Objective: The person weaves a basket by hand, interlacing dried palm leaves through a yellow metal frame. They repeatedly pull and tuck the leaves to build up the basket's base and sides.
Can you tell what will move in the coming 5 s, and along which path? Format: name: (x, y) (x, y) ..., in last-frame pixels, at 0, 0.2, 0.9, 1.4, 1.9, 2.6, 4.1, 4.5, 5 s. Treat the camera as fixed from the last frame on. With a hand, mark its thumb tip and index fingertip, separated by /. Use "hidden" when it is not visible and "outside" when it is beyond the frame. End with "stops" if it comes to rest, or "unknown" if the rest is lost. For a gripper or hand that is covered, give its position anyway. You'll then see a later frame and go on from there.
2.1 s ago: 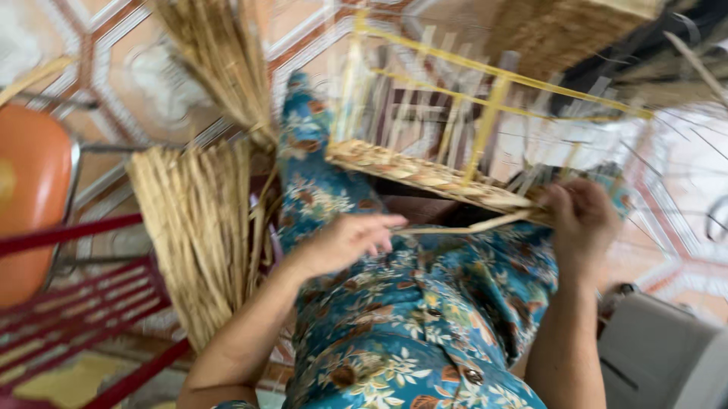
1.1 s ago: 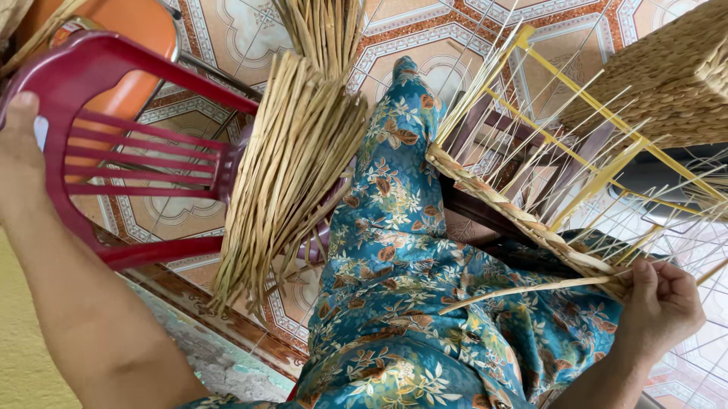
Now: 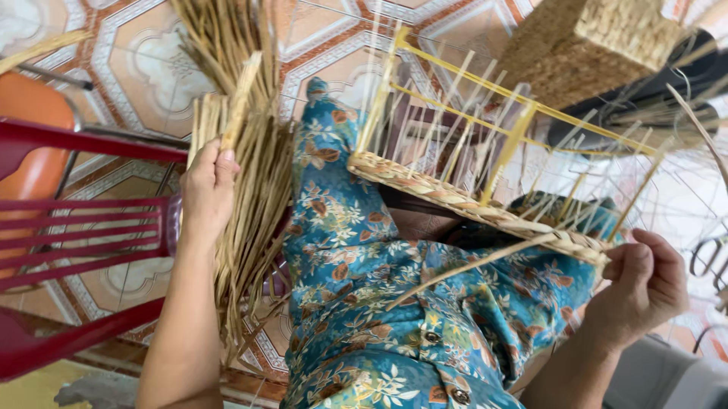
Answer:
yellow-framed woven basket: (495, 153) (507, 154) (499, 162) (497, 157) (494, 159) (496, 158) (495, 162) (506, 161) (505, 165)
short dried leaf strand: (469, 266) (484, 263) (430, 290) (446, 285) (438, 287) hidden hidden (424, 200) (422, 189)
long wide dried leaf strand: (227, 148) (339, 192) (339, 222) (345, 219) (338, 224) (304, 215) hidden (318, 268) (384, 253)
left hand: (234, 158)/(232, 147) (360, 203)/(368, 177) (521, 260)/(523, 243) (553, 232)/(554, 224) (544, 235)/(539, 225) (510, 228)/(512, 224) (507, 253)/(526, 215) (491, 260)/(511, 227) (247, 119)/(249, 115)
right hand: (637, 242)/(628, 239) (572, 256)/(578, 228) (569, 262)/(572, 243) (565, 242)/(571, 241) (554, 259)/(563, 255) (585, 220)/(581, 213) (536, 218)/(544, 215) (555, 224)/(565, 207) (602, 252)/(600, 249)

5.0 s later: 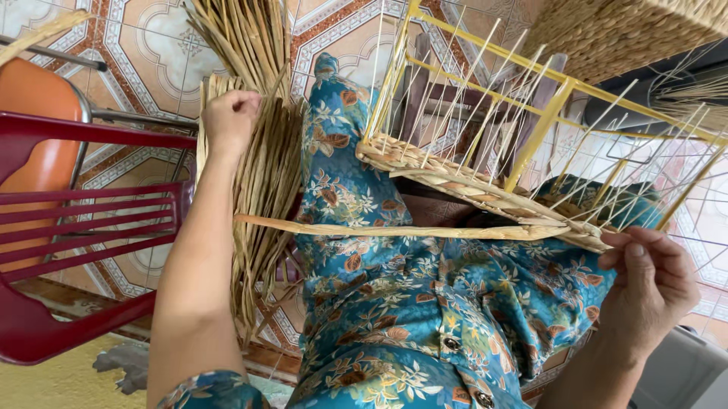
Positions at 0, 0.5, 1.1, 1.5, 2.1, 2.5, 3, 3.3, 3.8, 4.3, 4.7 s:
long wide dried leaf strand: (392, 232) (392, 232) (392, 232) (266, 228) (236, 235) (238, 239) (311, 218) (325, 140) (470, 88) (328, 97) (311, 176)
long thin dried leaf strand: (245, 114) (249, 78) (504, 183) (419, 210) (419, 200) (416, 207) (426, 209) (332, 212) (335, 215) (364, 237) (359, 231)
left hand: (255, 99)/(257, 95) (261, 53)/(264, 56) (467, 186)/(497, 179) (573, 218)/(578, 210) (570, 227)/(564, 218) (562, 225)/(560, 214) (535, 212)/(542, 205) (534, 209)/(537, 194) (547, 204)/(535, 216) (562, 223)/(570, 215) (515, 209)/(508, 191)
right hand: (635, 246)/(632, 243) (634, 254)/(625, 249) (606, 232)/(615, 217) (577, 232)/(591, 229) (569, 249)/(585, 246) (591, 216)/(593, 216) (596, 209)/(598, 209) (551, 225)/(563, 201) (559, 212)/(567, 206) (550, 210)/(549, 199) (557, 203)/(554, 197)

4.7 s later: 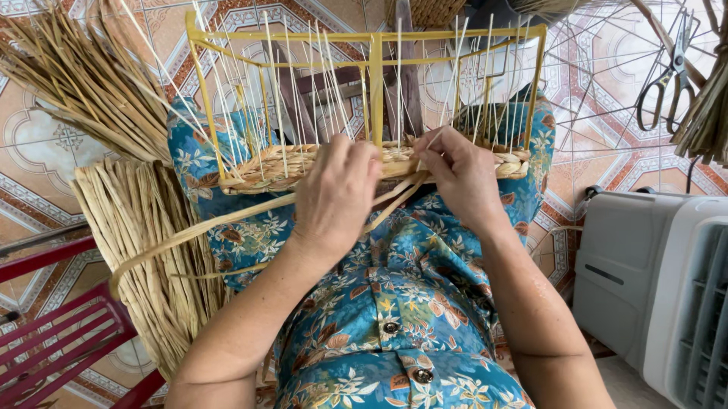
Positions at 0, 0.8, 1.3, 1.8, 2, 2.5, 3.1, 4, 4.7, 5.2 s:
long wide dried leaf strand: (239, 215) (189, 165) (200, 173) (236, 216) (249, 276) (251, 274) (179, 97) (399, 20) (402, 63) (394, 93)
long thin dried leaf strand: (250, 268) (322, 160) (367, 91) (261, 164) (209, 178) (251, 227) (201, 263) (322, 271) stops
left hand: (391, 178)/(376, 164) (395, 173)/(374, 152) (390, 169)/(383, 162) (399, 135)/(404, 152) (373, 155)/(387, 131) (377, 191)/(371, 158) (374, 175)/(357, 159) (380, 155)/(381, 126) (340, 140)/(344, 121) (332, 187)/(331, 178)
right hand: (424, 156)/(420, 151) (408, 164)/(409, 151) (410, 161)/(412, 148) (420, 152)/(420, 147) (405, 160)/(406, 149) (402, 156)/(405, 151) (384, 169)/(387, 156) (393, 153)/(398, 144) (397, 163)/(401, 146) (477, 171)/(480, 167)

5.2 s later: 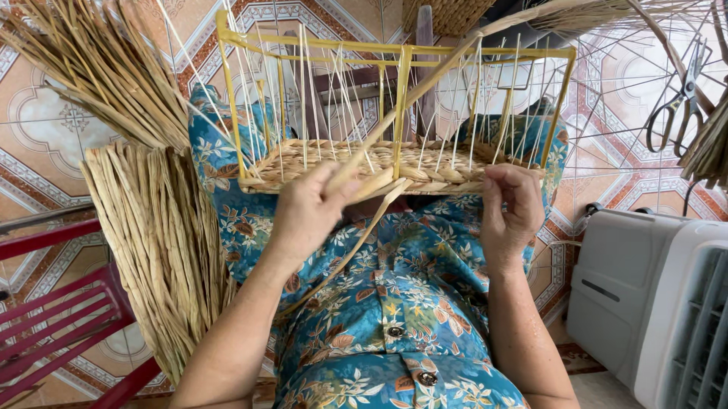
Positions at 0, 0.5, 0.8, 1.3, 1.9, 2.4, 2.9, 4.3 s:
long wide dried leaf strand: (415, 93) (260, 190) (231, 177) (226, 202) (219, 205) (214, 203) (197, 210) (312, 248)
long thin dried leaf strand: (347, 259) (347, 259) (347, 259) (347, 259) hidden hidden (191, 104) (230, 166)
left hand: (347, 182)/(346, 173) (244, 189)/(250, 182) (207, 172)/(227, 174) (155, 187)/(200, 190) (395, 233)/(384, 161) (355, 190)/(359, 175) (364, 181)/(359, 159) (294, 199)/(312, 180)
right hand: (489, 175)/(493, 172) (502, 173)/(504, 168) (493, 176)/(493, 169) (485, 174)/(487, 163) (415, 184)/(418, 133) (403, 170)/(390, 144) (385, 174)/(380, 159) (381, 163)/(385, 156)

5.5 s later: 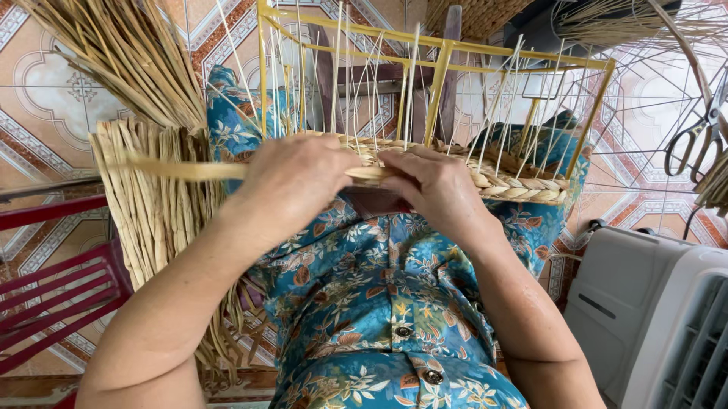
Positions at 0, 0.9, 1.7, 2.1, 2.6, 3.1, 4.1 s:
long wide dried leaf strand: (227, 172) (211, 103) (224, 187) (251, 161) (226, 169) (284, 241) (276, 268)
long thin dried leaf strand: hidden (236, 205) (323, 230) (254, 212) (254, 91) (362, 32) (253, 172)
left hand: (343, 176)/(344, 170) (384, 150)/(387, 149) (326, 175)/(310, 159) (356, 187)/(359, 164) (366, 176)/(346, 170) (375, 145)/(373, 152) (92, 226)/(76, 205)
right hand: (389, 183)/(388, 156) (406, 160)/(401, 156) (387, 162)/(390, 155) (408, 154)/(409, 139) (377, 166)/(375, 153) (387, 158)/(386, 151) (408, 163)/(404, 146)

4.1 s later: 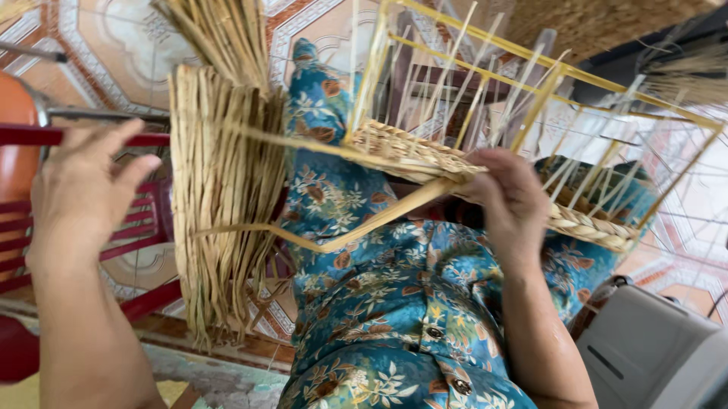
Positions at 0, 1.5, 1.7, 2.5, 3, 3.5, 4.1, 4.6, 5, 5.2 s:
yellow-framed woven basket: (512, 136) (511, 146) (515, 144) (499, 137) (523, 139) (527, 137) (519, 137) (518, 138) stops
long wide dried leaf strand: (330, 247) (335, 269) (335, 269) (335, 269) (335, 269) (425, 212) (366, 257) (345, 289) hidden hidden
long thin dried leaf strand: (330, 149) (289, 162) stops
long pale dried leaf strand: hidden (50, 48) (176, 208) (105, 198) (280, 251) (310, 228) (294, 222) (295, 234) (399, 183) (276, 215)
left hand: (166, 164)/(155, 140) (57, 69)/(64, 75) (143, 89)/(149, 94) (56, 96)/(50, 91) (413, 266)/(413, 245) (451, 194)/(462, 174) (448, 192)/(445, 177) (432, 237)/(441, 173) (383, 190)/(400, 176) (399, 171)/(392, 175)
right hand: (483, 176)/(485, 158) (509, 209)/(515, 192) (512, 209)/(517, 190) (514, 212)/(523, 191) (441, 269)/(459, 249) (465, 170)/(472, 162) (462, 210)/(471, 205) (460, 163)/(462, 162) (447, 192)/(455, 169) (440, 185)/(439, 172)

